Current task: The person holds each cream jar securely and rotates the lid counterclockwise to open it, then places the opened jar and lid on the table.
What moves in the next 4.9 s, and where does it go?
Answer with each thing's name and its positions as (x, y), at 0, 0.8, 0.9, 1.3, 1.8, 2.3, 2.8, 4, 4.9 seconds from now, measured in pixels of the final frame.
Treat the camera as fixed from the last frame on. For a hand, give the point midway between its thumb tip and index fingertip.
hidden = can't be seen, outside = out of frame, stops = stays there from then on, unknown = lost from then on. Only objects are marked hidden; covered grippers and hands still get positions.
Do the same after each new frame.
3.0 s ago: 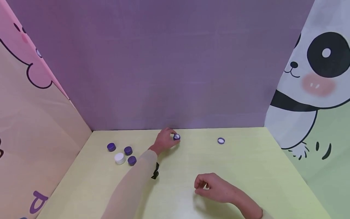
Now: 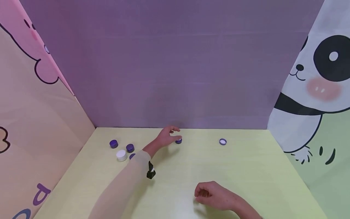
left hand: (176, 133) (165, 148) (162, 150) (143, 153) (122, 153) (116, 153) (117, 157) (120, 155) (120, 152)
right hand: (191, 197) (192, 194) (193, 192) (200, 186) (204, 184) (211, 179) (212, 182) (194, 181) (192, 187)

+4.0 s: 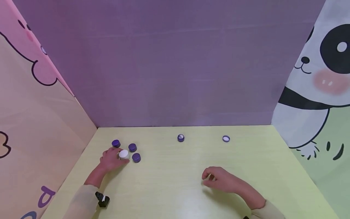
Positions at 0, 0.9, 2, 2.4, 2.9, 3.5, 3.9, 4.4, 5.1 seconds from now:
white cream jar: (124, 157) (123, 154) (143, 155) (149, 158) (162, 160) (174, 164) (177, 165) (182, 165) (183, 169)
white jar lid: (124, 153) (123, 151) (143, 153) (150, 155) (164, 158) (177, 163) (180, 164) (185, 165) (187, 169)
left hand: (122, 155) (122, 152) (142, 153) (148, 156) (160, 158) (172, 163) (176, 164) (181, 163) (182, 167)
right hand: (198, 180) (196, 187) (210, 179) (206, 173) (200, 169) (197, 166) (192, 169) (192, 170) (190, 168)

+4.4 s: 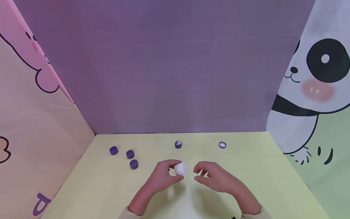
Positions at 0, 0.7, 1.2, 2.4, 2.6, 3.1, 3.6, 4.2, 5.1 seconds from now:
white cream jar: (179, 170) (180, 173) (181, 173) (182, 175) (183, 174) (183, 174) (183, 177) stops
white jar lid: (182, 168) (184, 172) (186, 173) (186, 174) (186, 173) (187, 173) (188, 176) stops
left hand: (178, 168) (179, 172) (181, 173) (180, 175) (181, 173) (181, 175) (181, 178) stops
right hand: (189, 175) (187, 173) (184, 173) (181, 173) (182, 173) (182, 172) (183, 175) (181, 174) (183, 178)

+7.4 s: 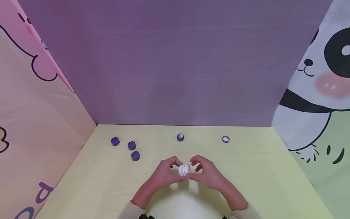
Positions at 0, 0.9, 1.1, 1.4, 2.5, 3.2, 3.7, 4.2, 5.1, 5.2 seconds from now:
white jar lid: (188, 170) (189, 169) (189, 170) (189, 170) (190, 174) (189, 176) (190, 174) (194, 173) stops
right hand: (183, 167) (186, 167) (185, 167) (183, 170) (188, 170) (185, 171) (184, 173) (187, 171) stops

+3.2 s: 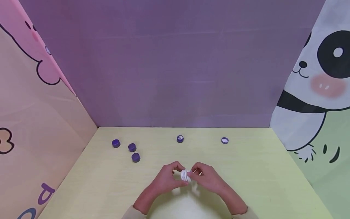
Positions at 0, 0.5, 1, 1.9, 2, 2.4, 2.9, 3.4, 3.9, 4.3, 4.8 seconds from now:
white jar lid: (189, 176) (189, 174) (193, 174) (195, 173) (195, 173) (199, 170) (206, 165) (213, 160) (219, 157) (221, 155) (225, 152)
right hand: (184, 171) (184, 173) (186, 172) (188, 171) (189, 172) (192, 170) (200, 164) (206, 159) (212, 156) (215, 153) (219, 151)

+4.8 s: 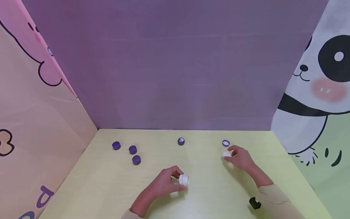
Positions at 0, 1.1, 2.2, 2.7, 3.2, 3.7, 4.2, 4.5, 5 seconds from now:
white cream jar: (184, 180) (184, 183) (184, 185) (184, 186) (183, 186) (181, 186) (179, 181) (179, 181) (176, 177)
white jar lid: (227, 155) (232, 149) stops
left hand: (180, 180) (180, 183) (180, 185) (180, 186) (179, 186) (178, 186) (177, 182) (176, 180) (174, 177)
right hand: (220, 154) (226, 149) (226, 149) (225, 149) (213, 160) (203, 176) (200, 181) stops

